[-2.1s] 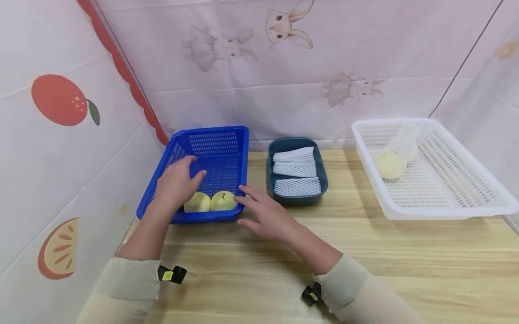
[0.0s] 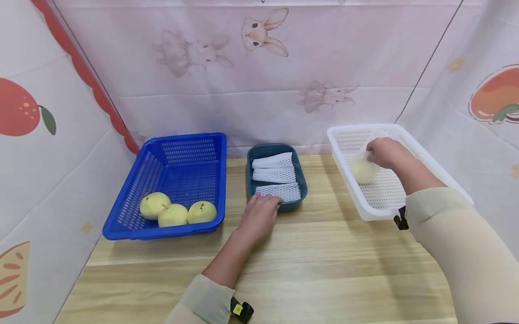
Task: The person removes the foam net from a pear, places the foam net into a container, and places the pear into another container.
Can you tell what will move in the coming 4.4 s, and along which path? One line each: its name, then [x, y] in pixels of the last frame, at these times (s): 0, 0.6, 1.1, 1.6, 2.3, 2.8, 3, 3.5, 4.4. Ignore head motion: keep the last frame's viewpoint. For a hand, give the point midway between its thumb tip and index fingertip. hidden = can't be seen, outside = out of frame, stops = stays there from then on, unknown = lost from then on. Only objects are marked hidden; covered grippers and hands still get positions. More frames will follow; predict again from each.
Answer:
yellow pear: [363, 170] [366, 173] [365, 159] [326, 195] [294, 227] [280, 236] stops
white foam net: [364, 165] [367, 168] [367, 155] [325, 190] [292, 221] [279, 229] [280, 228] stops
left hand: [276, 204] [278, 204] [281, 203] [284, 203] [288, 215] [277, 216] [276, 218] [274, 218] [278, 213]
right hand: [365, 155] [367, 159] [367, 143] [326, 177] [291, 210] [273, 216] [273, 217] [284, 221] [282, 215]

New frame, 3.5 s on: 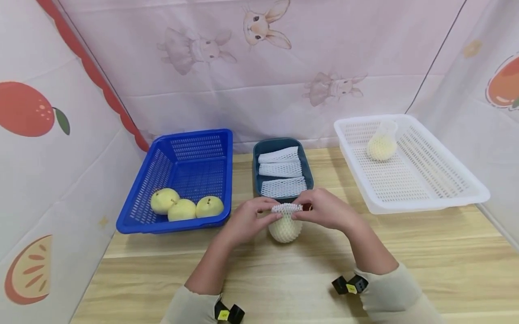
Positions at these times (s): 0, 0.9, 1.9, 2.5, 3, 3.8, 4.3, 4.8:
white foam net: [285, 221] [285, 218] [285, 217] [285, 212] [285, 208] [287, 197] [288, 187] [283, 174]
left hand: [279, 212] [283, 208] [279, 215] [279, 216] [278, 212] [281, 201] [292, 186] [273, 169]
right hand: [288, 216] [286, 209] [288, 214] [287, 210] [288, 211] [280, 204] [283, 198] [293, 177]

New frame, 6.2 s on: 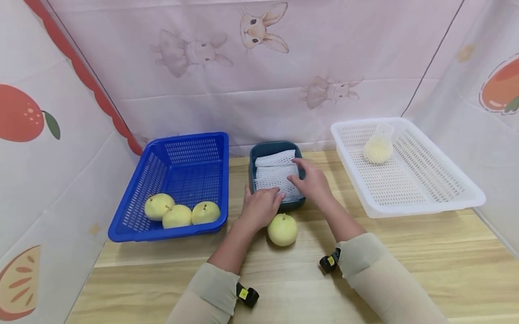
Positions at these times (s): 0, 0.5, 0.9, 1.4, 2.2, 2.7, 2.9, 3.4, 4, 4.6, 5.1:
yellow pear: [282, 229] [282, 229] [282, 229] [282, 229] [284, 230] [284, 230] [284, 229] [283, 225] [271, 203] [267, 197] [234, 183]
left hand: [278, 192] [279, 193] [279, 192] [276, 200] [284, 215] [286, 218] [287, 218] [282, 209] [262, 187] [265, 181] [237, 176]
right hand: [285, 170] [280, 187] [279, 187] [282, 182] [290, 181] [289, 184] [288, 186] [288, 187] [270, 197] [263, 196] [260, 196]

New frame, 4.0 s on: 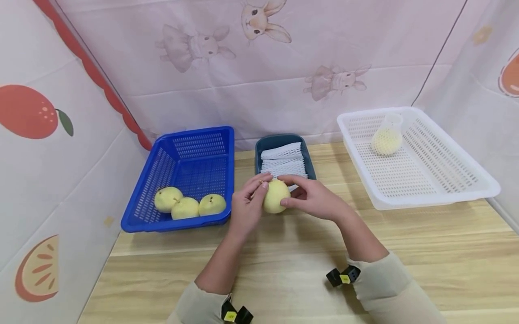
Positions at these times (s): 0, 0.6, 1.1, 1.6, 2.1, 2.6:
yellow pear: [275, 196] [270, 190] [237, 176] [197, 176] [202, 187] [204, 189]
left hand: [266, 180] [268, 174] [241, 169] [199, 170] [201, 180] [203, 170]

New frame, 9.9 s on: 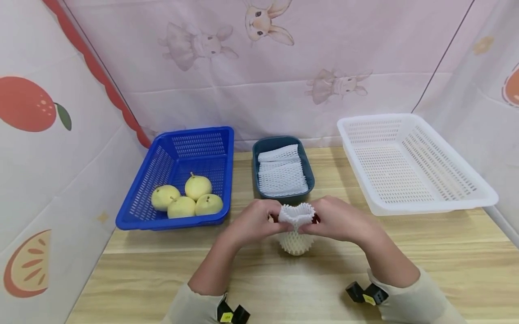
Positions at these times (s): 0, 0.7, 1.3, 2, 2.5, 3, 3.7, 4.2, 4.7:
white foam net: [296, 225] [297, 214] [297, 201] [279, 183] [283, 171] [282, 178] stops
left hand: [288, 226] [291, 211] [294, 210] [271, 188] [275, 199] [275, 192] [284, 200] [296, 229] [299, 236]
right hand: [298, 228] [286, 217] [286, 213] [295, 183] [299, 160] [296, 164] [289, 178] stops

